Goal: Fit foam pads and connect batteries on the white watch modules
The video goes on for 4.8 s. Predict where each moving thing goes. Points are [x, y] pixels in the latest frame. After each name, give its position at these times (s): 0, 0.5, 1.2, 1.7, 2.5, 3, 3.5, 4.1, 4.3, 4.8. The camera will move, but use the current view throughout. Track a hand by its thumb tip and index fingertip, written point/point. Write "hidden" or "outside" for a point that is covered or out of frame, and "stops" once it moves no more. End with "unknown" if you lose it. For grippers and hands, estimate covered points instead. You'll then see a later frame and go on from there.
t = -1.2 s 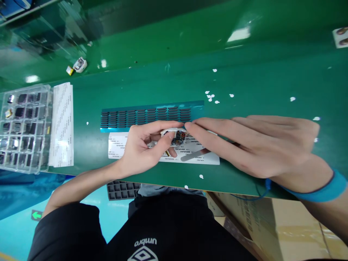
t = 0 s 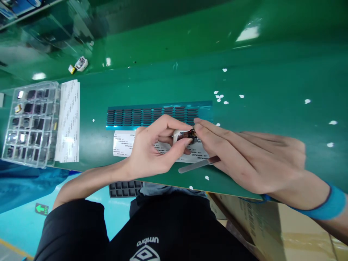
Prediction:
white watch module with yellow-edged battery: [185, 136] [177, 138] [185, 147] [192, 149] [199, 158] [192, 153] [189, 150] [186, 138] [193, 138] [195, 143]
metal tweezers: [200, 164] [199, 170] [210, 150] [212, 126] [264, 96] [238, 107] [239, 105] [276, 84] [266, 99] [263, 102]
left hand: [194, 141]/[189, 135] [187, 135]/[181, 136] [189, 145]/[186, 147] [203, 162]/[196, 144] [201, 166]/[201, 160] [196, 156]/[201, 151] [196, 152]/[200, 150] [193, 138]/[196, 129] [196, 149]/[201, 128] [197, 156]/[210, 130]
right hand: [205, 146]/[188, 131] [206, 152]/[191, 134] [195, 141]/[187, 141] [194, 138]/[199, 146] [235, 86]/[224, 130] [210, 116]/[214, 137] [216, 103]/[219, 130] [256, 80]/[227, 114] [238, 98]/[220, 130] [226, 106]/[215, 135]

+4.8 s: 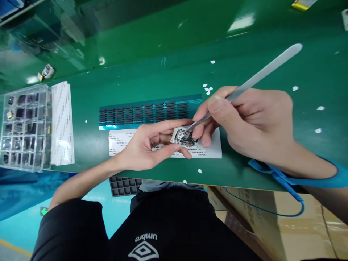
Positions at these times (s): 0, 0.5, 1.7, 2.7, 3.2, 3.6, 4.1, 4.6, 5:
white watch module with yellow-edged battery: [184, 137] [184, 138] [184, 139] [172, 128] [179, 135] [177, 136] [181, 156] [158, 104] [155, 106]
metal tweezers: [238, 91] [231, 93] [224, 99] [236, 77] [220, 90] [211, 104] [237, 108] [248, 167] [227, 170]
left hand: [186, 150]/[198, 124] [186, 150]/[197, 126] [184, 150]/[196, 130] [176, 123]/[170, 125] [178, 132]/[180, 130] [178, 132]/[184, 121] [181, 140]/[171, 138] [161, 95]/[155, 107] [164, 105]/[147, 110]
right hand: [203, 98]/[199, 128] [198, 97]/[197, 126] [195, 101]/[196, 128] [200, 87]/[204, 108] [194, 99]/[193, 115] [196, 101]/[182, 106] [207, 91]/[187, 96] [199, 131]/[180, 134] [192, 138]/[169, 138]

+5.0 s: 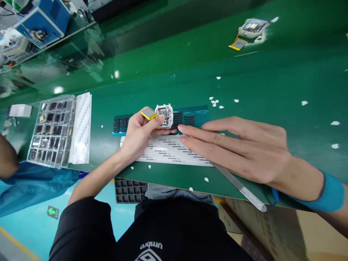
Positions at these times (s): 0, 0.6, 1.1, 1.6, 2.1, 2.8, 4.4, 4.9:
white watch module with yellow-edged battery: [164, 116] [168, 123] [164, 119] [165, 119] [162, 113] [160, 116] [120, 69] [120, 69]
white watch module with yellow-edged battery: [253, 28] [253, 28] [253, 28] [253, 28] [253, 28] [253, 28] [200, 45] [195, 65]
metal tweezers: [231, 178] [213, 179] [214, 178] [218, 174] [229, 165] [233, 157] [218, 163] [216, 155]
left hand: [172, 116]/[157, 119] [174, 124]/[164, 124] [179, 125]/[161, 129] [186, 127]/[159, 132] [173, 118]/[167, 110] [171, 118]/[168, 109] [195, 45]/[198, 42] [169, 73]/[171, 78]
right hand: [198, 145]/[176, 145] [187, 146]/[176, 145] [190, 145]/[177, 143] [192, 145]/[175, 144] [199, 139]/[173, 129] [200, 133]/[180, 125] [198, 138]/[173, 135] [193, 141]/[193, 136]

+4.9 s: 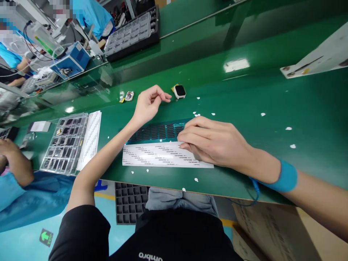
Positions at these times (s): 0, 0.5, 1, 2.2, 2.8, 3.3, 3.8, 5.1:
white watch module with yellow-edged battery: [179, 91] [183, 89] [162, 74] [170, 138] [171, 141] [170, 144] [169, 141] [167, 149]
metal tweezers: [195, 154] [189, 151] [185, 149] [188, 141] [188, 149] [182, 147] hidden [186, 155]
left hand: [161, 96]/[163, 100] [178, 92]/[185, 88] [170, 76]/[160, 82] [166, 129]/[179, 132] [169, 136]/[180, 134] [174, 137]/[180, 139] [174, 134]/[174, 136] [183, 144]/[171, 148]
right hand: [177, 143]/[180, 141] [177, 141]/[180, 143] [180, 137]/[177, 138] [182, 136]/[175, 131] [177, 139]/[172, 138] [178, 144]/[172, 142] unknown

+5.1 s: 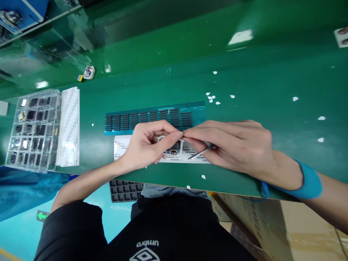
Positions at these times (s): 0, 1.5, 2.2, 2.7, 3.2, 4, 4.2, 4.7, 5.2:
white watch module with yellow-edged battery: [173, 144] [176, 137] [177, 137] [176, 136] [176, 136] [177, 139] [177, 138] [179, 144] [179, 144]
metal tweezers: [200, 153] [206, 128] [200, 125] [211, 116] [211, 124] [195, 156] [208, 133] [196, 126] [195, 127]
left hand: [204, 142]/[179, 143] [182, 136]/[185, 130] [181, 136]/[184, 129] [180, 134]/[183, 128] [180, 134]/[181, 128] [197, 139]/[171, 135] [195, 138]/[169, 134] [197, 146]/[175, 141] [188, 144]/[176, 138]
right hand: [187, 137]/[179, 141] [188, 131]/[192, 136] [182, 135]/[205, 146] [185, 132]/[194, 133] [194, 128]/[193, 131] [194, 138]/[180, 139] [193, 132]/[182, 140] [178, 135]/[197, 145] [176, 138]/[196, 144]

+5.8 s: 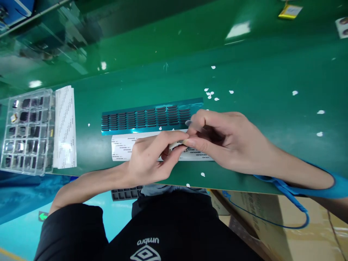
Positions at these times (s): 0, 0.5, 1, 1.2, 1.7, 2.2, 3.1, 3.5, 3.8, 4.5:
white watch module with yellow-edged battery: [179, 146] [187, 152] [183, 146] [183, 146] [185, 146] [185, 145] [180, 142] [186, 144] stops
metal tweezers: [190, 123] [212, 119] [238, 114] [249, 111] [235, 111] [229, 103] [247, 92] [233, 102] [235, 102] [238, 99]
left hand: [187, 147]/[192, 143] [192, 155]/[195, 152] [185, 149]/[188, 146] [185, 149]/[190, 147] [183, 146]/[192, 143] [186, 147]/[192, 144] [191, 145]/[189, 136] [188, 151]/[195, 138] [190, 150]/[193, 135] [191, 150]/[193, 137]

